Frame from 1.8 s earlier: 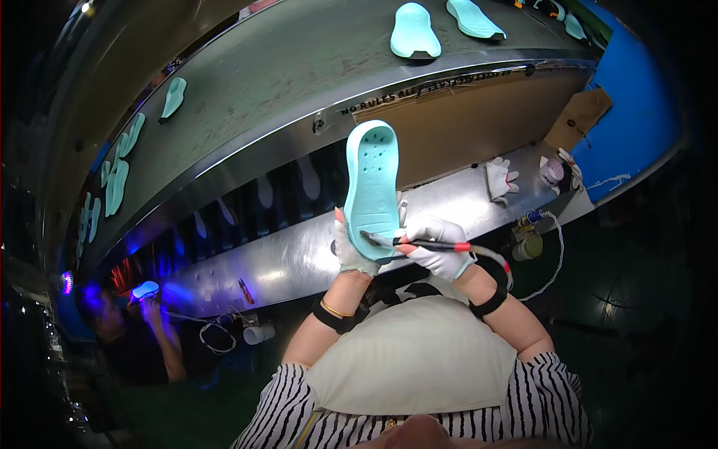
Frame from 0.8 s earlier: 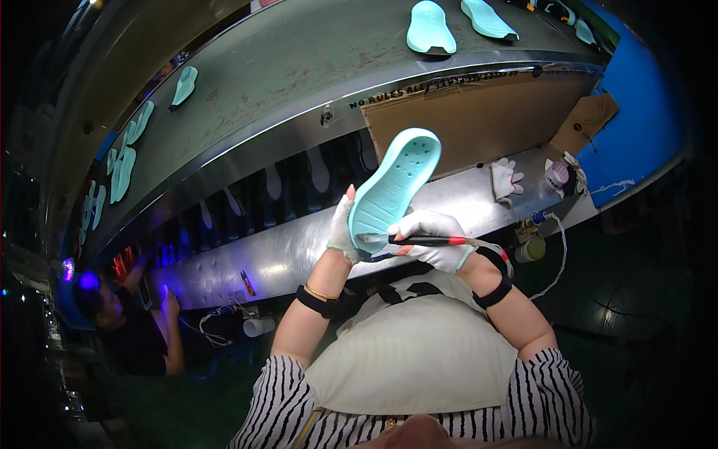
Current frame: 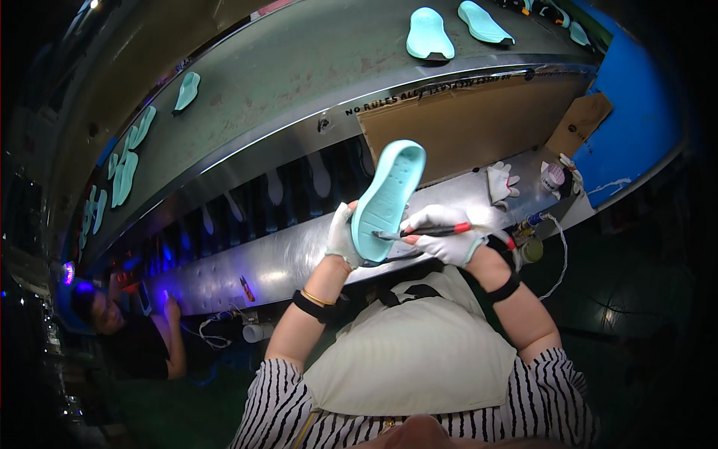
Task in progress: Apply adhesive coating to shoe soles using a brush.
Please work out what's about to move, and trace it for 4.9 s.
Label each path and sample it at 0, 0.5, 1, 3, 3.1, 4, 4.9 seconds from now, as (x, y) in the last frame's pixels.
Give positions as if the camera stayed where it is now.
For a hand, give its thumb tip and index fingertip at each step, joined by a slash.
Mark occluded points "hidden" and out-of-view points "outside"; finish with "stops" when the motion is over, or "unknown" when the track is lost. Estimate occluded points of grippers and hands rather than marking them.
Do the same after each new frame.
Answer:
black and red adhesive brush with hose: (424, 232) (419, 237) (437, 202) (458, 198) (450, 195) (439, 199) (413, 195)
turquoise shoe sole: (387, 202) (389, 200) (389, 204) (387, 47) stops
turquoise shoe sole: hidden hidden hidden (127, 182) (126, 183) (166, 184) (395, 223)
left hand: (351, 198)/(389, 196) (359, 205)/(389, 198) (357, 207)/(396, 197) (162, 173)/(150, 161) (154, 180)/(143, 169) (119, 212)/(129, 198) (349, 195)/(388, 183)
right hand: (406, 247)/(407, 237) (397, 233)/(399, 229) (418, 197)/(421, 194) (438, 202)/(439, 194) (431, 200)/(433, 193) (425, 203)/(427, 194) (395, 199)/(399, 185)

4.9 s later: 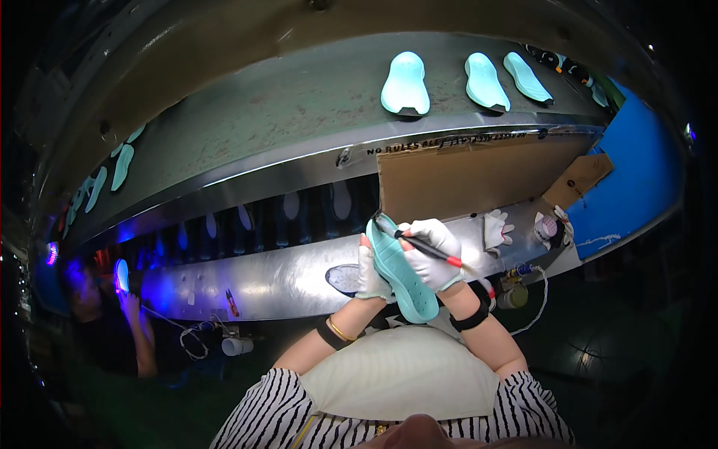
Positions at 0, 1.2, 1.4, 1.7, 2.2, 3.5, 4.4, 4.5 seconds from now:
black and red adhesive brush with hose: (421, 244) (424, 293) (417, 301) (419, 296) (409, 303) (442, 246) (410, 297) (412, 298)
turquoise shoe sole: (401, 269) (367, 260) (357, 252) (352, 247) (378, 255) (390, 273) (370, 258) (369, 257)
left hand: (355, 233)/(394, 225) (331, 262)/(387, 250) (320, 256)/(377, 235) (313, 251)/(373, 227) (350, 232)/(395, 241) (372, 264)/(395, 253) (337, 246)/(375, 235) (336, 246)/(375, 235)
right hand: (402, 245)/(408, 233) (404, 297)/(406, 291) (398, 302)/(402, 296) (399, 301)/(402, 296) (394, 313)/(396, 305) (421, 242)/(427, 234) (396, 294)/(397, 287) (396, 295)/(397, 288)

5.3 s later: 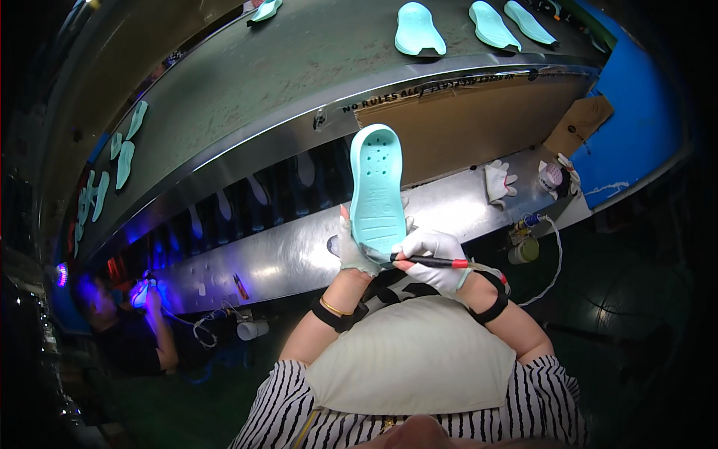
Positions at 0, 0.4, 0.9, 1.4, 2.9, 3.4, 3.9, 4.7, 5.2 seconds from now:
black and red adhesive brush with hose: (421, 260) (423, 250) (421, 242) (423, 237) (449, 173) (447, 202) (426, 260) (425, 244) (392, 252)
turquoise shoe sole: (377, 194) (379, 188) (386, 191) (399, 210) (390, 214) (384, 211) (373, 197) (388, 211) (410, 194)
left hand: (334, 207)/(384, 189) (336, 195)/(384, 184) (338, 188)/(385, 186) (364, 191)/(389, 201) (356, 211)/(395, 207) (351, 208)/(390, 205) (340, 199)/(374, 191) (352, 208)/(394, 204) (367, 209)/(405, 210)
right hand: (403, 258)/(408, 255) (402, 261)/(405, 254) (403, 255)/(405, 242) (408, 258)/(404, 246) (427, 177)/(431, 169) (432, 205)/(434, 200) (423, 261)/(415, 259) (410, 254)/(410, 243) (399, 246)/(391, 238)

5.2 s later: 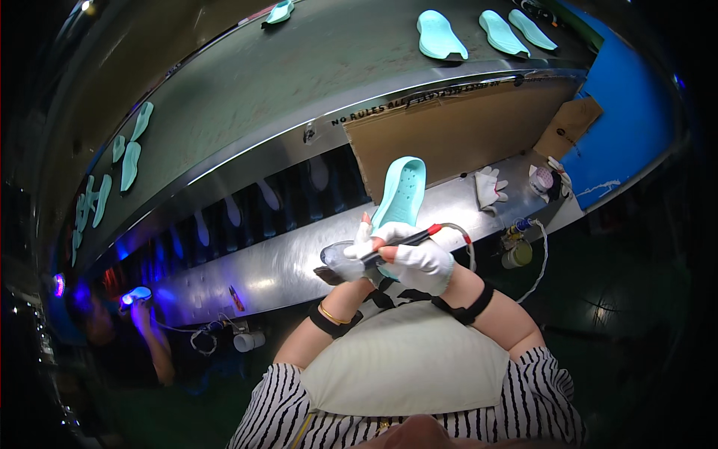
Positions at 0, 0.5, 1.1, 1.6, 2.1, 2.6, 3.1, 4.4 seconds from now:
black and red adhesive brush with hose: (381, 254) (478, 210) (427, 209) (389, 217) (449, 207) (404, 204) (399, 211) (401, 256)
turquoise shoe sole: (399, 202) (368, 55) (396, 46) stops
turquoise shoe sole: (278, 13) (278, 13) (278, 13) (107, 188) (290, 237) (367, 247) (382, 240) (337, 226)
left hand: (359, 216)/(395, 217) (328, 56)/(341, 57) (147, 186)/(135, 170) (147, 190)/(140, 188) (204, 189)/(230, 201) (310, 212)/(348, 195) (324, 211)/(365, 195) (300, 235)/(354, 205)
right hand: (388, 248)/(380, 241) (492, 210)/(488, 203) (423, 204)/(421, 198) (378, 224)/(381, 214) (434, 213)/(435, 201) (388, 212)/(391, 201) (378, 219)/(381, 211) (380, 262)/(381, 256)

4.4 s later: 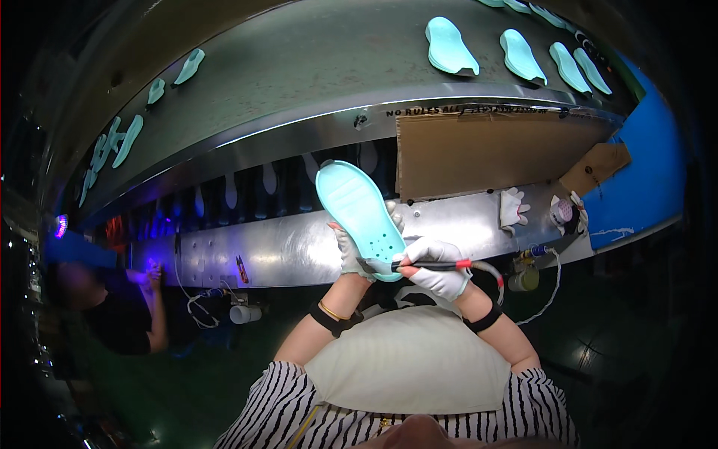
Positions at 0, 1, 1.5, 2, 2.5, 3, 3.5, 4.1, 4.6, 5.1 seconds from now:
black and red adhesive brush with hose: (424, 265) (426, 260) (439, 253) (449, 215) (425, 239) (421, 267) (428, 260) (425, 264) (427, 264) (428, 259)
turquoise shoe sole: (360, 219) (394, 223) (377, 211) (387, 241) (392, 237) (372, 225) (386, 210) (393, 197) (397, 204) (403, 227)
left hand: (324, 224)/(384, 203) (379, 197)/(407, 211) (360, 193)/(386, 192) (369, 226)/(399, 218) (358, 216)/(394, 211) (338, 212)/(378, 203) (351, 219)/(395, 204) (352, 202)/(402, 194) (356, 194)/(400, 198) (376, 203)/(399, 219)
right hand: (403, 267)/(405, 261) (408, 274)/(410, 266) (425, 263)/(427, 256) (429, 214)/(434, 206) (408, 238)/(410, 232) (402, 267)/(401, 262) (407, 260)/(413, 254) (406, 267)/(410, 260) (406, 274)/(409, 263) (414, 276)/(412, 265)

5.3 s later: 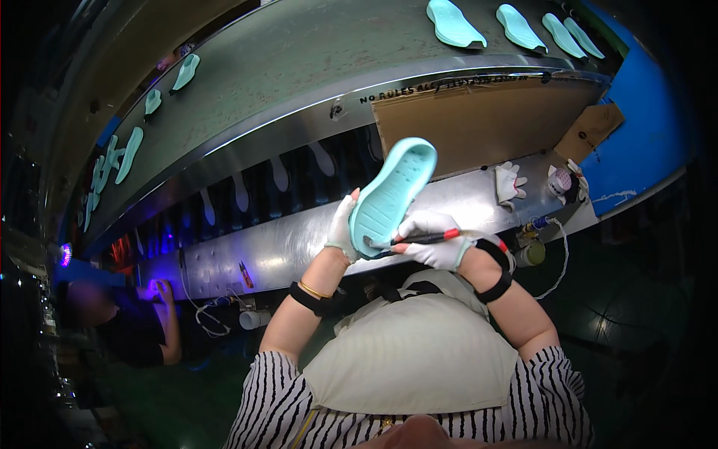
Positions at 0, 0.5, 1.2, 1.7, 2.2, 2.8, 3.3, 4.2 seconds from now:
black and red adhesive brush with hose: (417, 238) (417, 253) (447, 185) (436, 204) (451, 215) (502, 213) (482, 207) (410, 196)
turquoise shoe sole: (390, 198) (385, 198) (398, 202) (388, 198) (386, 183) (378, 31) (397, 31) (397, 31)
left hand: (357, 190)/(390, 194) (355, 204)/(392, 195) (372, 207)/(406, 197) (364, 199)/(402, 195) (353, 188)/(384, 182) (344, 34)/(360, 37) (190, 135)/(174, 119) (149, 180)/(145, 172)
right hand: (399, 254)/(401, 244) (396, 254)/(401, 246) (425, 183)/(431, 177) (420, 202)/(427, 194) (429, 220)/(433, 216) (479, 209)/(486, 206) (462, 212)/(469, 199) (396, 201)/(397, 192)

